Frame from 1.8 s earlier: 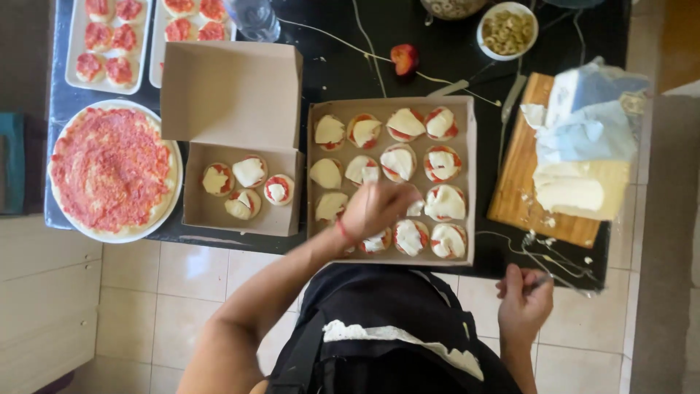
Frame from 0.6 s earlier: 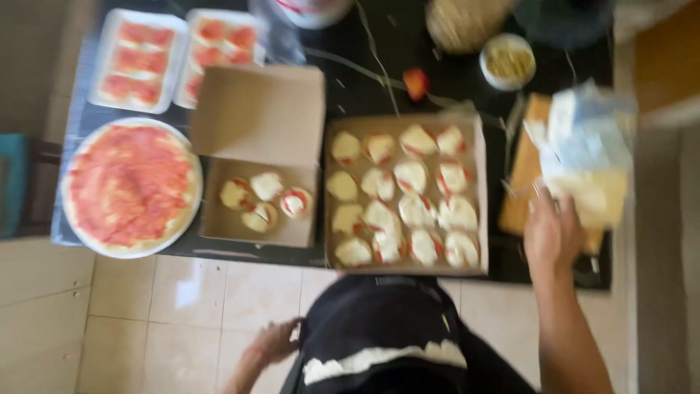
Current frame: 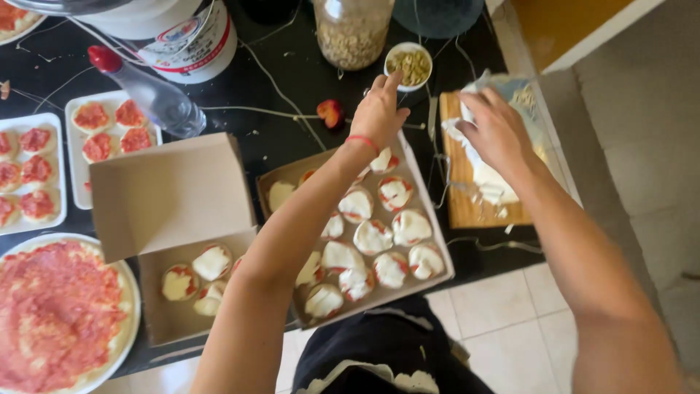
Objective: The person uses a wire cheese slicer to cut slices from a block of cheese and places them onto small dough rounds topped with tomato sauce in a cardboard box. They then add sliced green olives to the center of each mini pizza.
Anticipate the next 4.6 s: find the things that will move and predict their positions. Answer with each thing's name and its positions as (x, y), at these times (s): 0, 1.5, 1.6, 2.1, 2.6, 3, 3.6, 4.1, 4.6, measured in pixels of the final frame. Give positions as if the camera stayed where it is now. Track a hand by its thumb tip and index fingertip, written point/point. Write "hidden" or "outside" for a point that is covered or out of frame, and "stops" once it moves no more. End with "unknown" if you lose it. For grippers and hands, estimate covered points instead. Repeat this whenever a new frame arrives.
handful of sliced green olives: hidden (399, 134) (376, 173) (245, 393) outside (216, 366) (220, 340) (182, 356) (206, 350)
left hand: (406, 113)/(400, 73) (398, 103)/(403, 116) (397, 127)/(400, 136) (231, 374)/(239, 379) (214, 381)/(220, 385) (199, 352)/(202, 349) (198, 330)/(205, 327) (164, 354)/(166, 314) (187, 332)/(196, 303)
right hand: (459, 125)/(458, 95) (402, 133)/(385, 131) (389, 162)/(372, 160) (239, 284)/(226, 286) (237, 280)/(229, 279) (211, 311)/(203, 312) (211, 355)/(203, 352) (212, 258)/(210, 257) (176, 347)/(166, 343)

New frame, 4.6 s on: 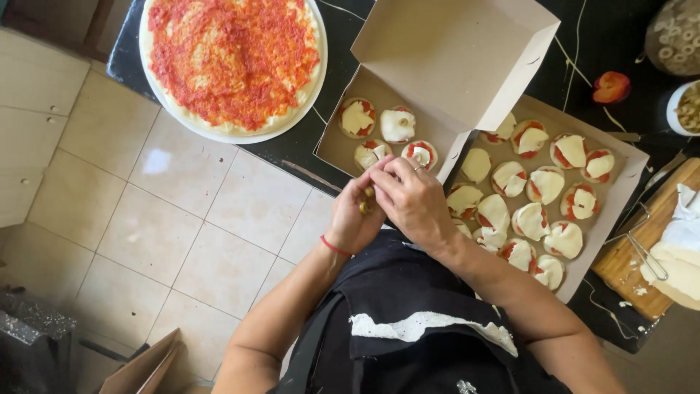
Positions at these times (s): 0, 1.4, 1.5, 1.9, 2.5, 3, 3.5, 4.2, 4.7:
handful of sliced green olives: (367, 200) (334, 204) (338, 211) (362, 217) (355, 224) (414, 243) (447, 244) (444, 239) (457, 232)
left hand: (367, 174)/(387, 155) (310, 167)/(359, 162) (320, 170)/(365, 165) (362, 200)/(376, 195) (337, 207)/(372, 194) (413, 211)/(439, 215) (445, 223)/(469, 218) (447, 204)/(471, 207) (453, 233)/(466, 216)
right hand: (377, 183)/(372, 173) (329, 201)/(329, 184) (343, 195)/(337, 188) (363, 212)/(357, 204) (381, 162)/(372, 158) (438, 238)/(435, 234) (476, 170)/(476, 167) (473, 245)/(470, 239) (492, 119)/(491, 112)

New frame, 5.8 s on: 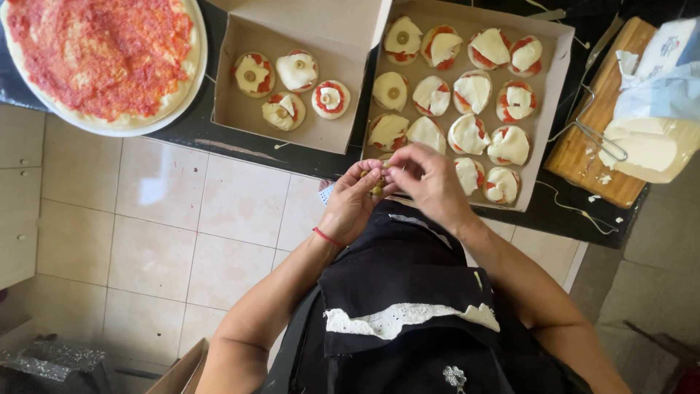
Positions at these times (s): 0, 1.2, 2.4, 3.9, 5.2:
handful of sliced green olives: (378, 183) (389, 215) (384, 209) (398, 171) (404, 163)
left hand: (378, 169)/(380, 164) (388, 183)/(411, 192) (380, 180)/(398, 187) (401, 148)/(420, 146) (399, 133)/(420, 132)
right hand: (390, 171)/(389, 166) (392, 204)/(387, 201) (399, 202)/(393, 195) (417, 177)/(409, 164) (422, 143)/(419, 135)

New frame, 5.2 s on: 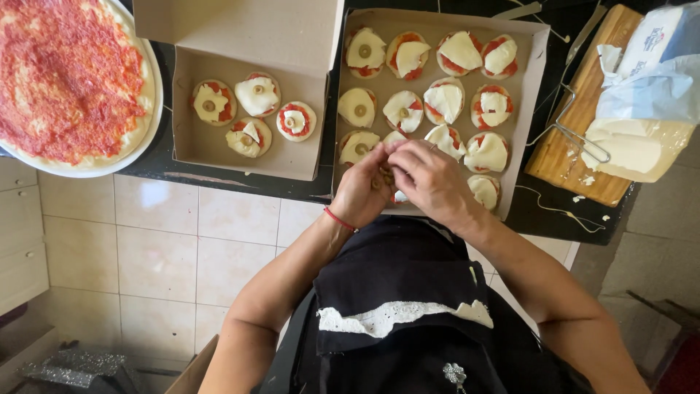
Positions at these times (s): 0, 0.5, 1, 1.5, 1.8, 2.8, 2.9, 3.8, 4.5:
handful of sliced green olives: (383, 176) (388, 162) (380, 150) (384, 172) (382, 167) (384, 186) (387, 188) hidden hidden
left hand: (376, 146)/(398, 143) (387, 164)/(397, 144) (371, 128)/(394, 111) (383, 147)/(404, 136) (374, 147)/(396, 133) (396, 162)/(412, 151) (396, 163)/(412, 154) (392, 150)/(407, 149) (390, 108)/(433, 115)
right hand: (392, 166)/(388, 159) (416, 57)/(417, 53) (406, 129)/(395, 120) (402, 166)/(395, 158) (458, 95)/(454, 92) (429, 155)/(425, 150) (459, 109)/(457, 105) (472, 57)/(465, 38) (413, 157)/(409, 151)

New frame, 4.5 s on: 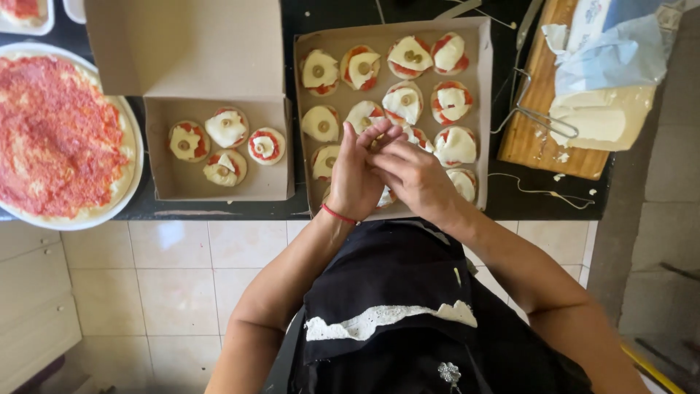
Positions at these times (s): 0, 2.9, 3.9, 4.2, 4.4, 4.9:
left hand: (343, 124)/(388, 123) outside (389, 156)/(400, 143) (395, 158)/(404, 155) (407, 156)/(407, 153) (403, 151)/(398, 155)
right hand: (369, 167)/(364, 161) outside (451, 109)/(450, 103) (455, 107)/(449, 102) (454, 112)/(449, 109) (466, 135)/(459, 125)

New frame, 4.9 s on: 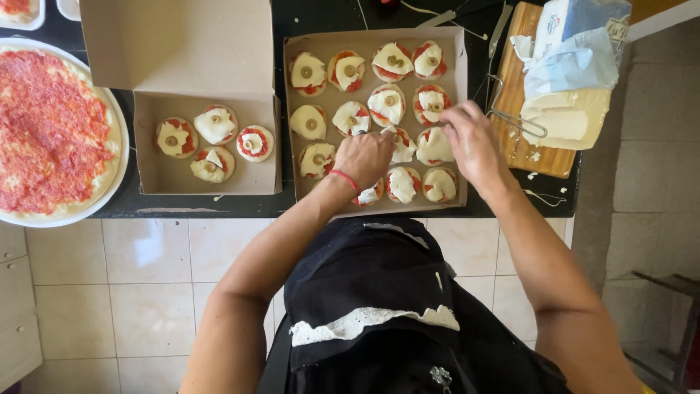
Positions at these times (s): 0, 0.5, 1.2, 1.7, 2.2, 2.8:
left hand: (388, 148)/(383, 153) (378, 135)/(388, 132) (386, 192)/(397, 179) (377, 185)/(374, 183) (382, 170)/(393, 169) (442, 186)/(444, 185)
right hand: (446, 133)/(440, 124) (438, 153)/(435, 149) (397, 208)/(394, 201) (405, 185)/(406, 186) (482, 193)/(478, 188) (415, 245)/(416, 240)

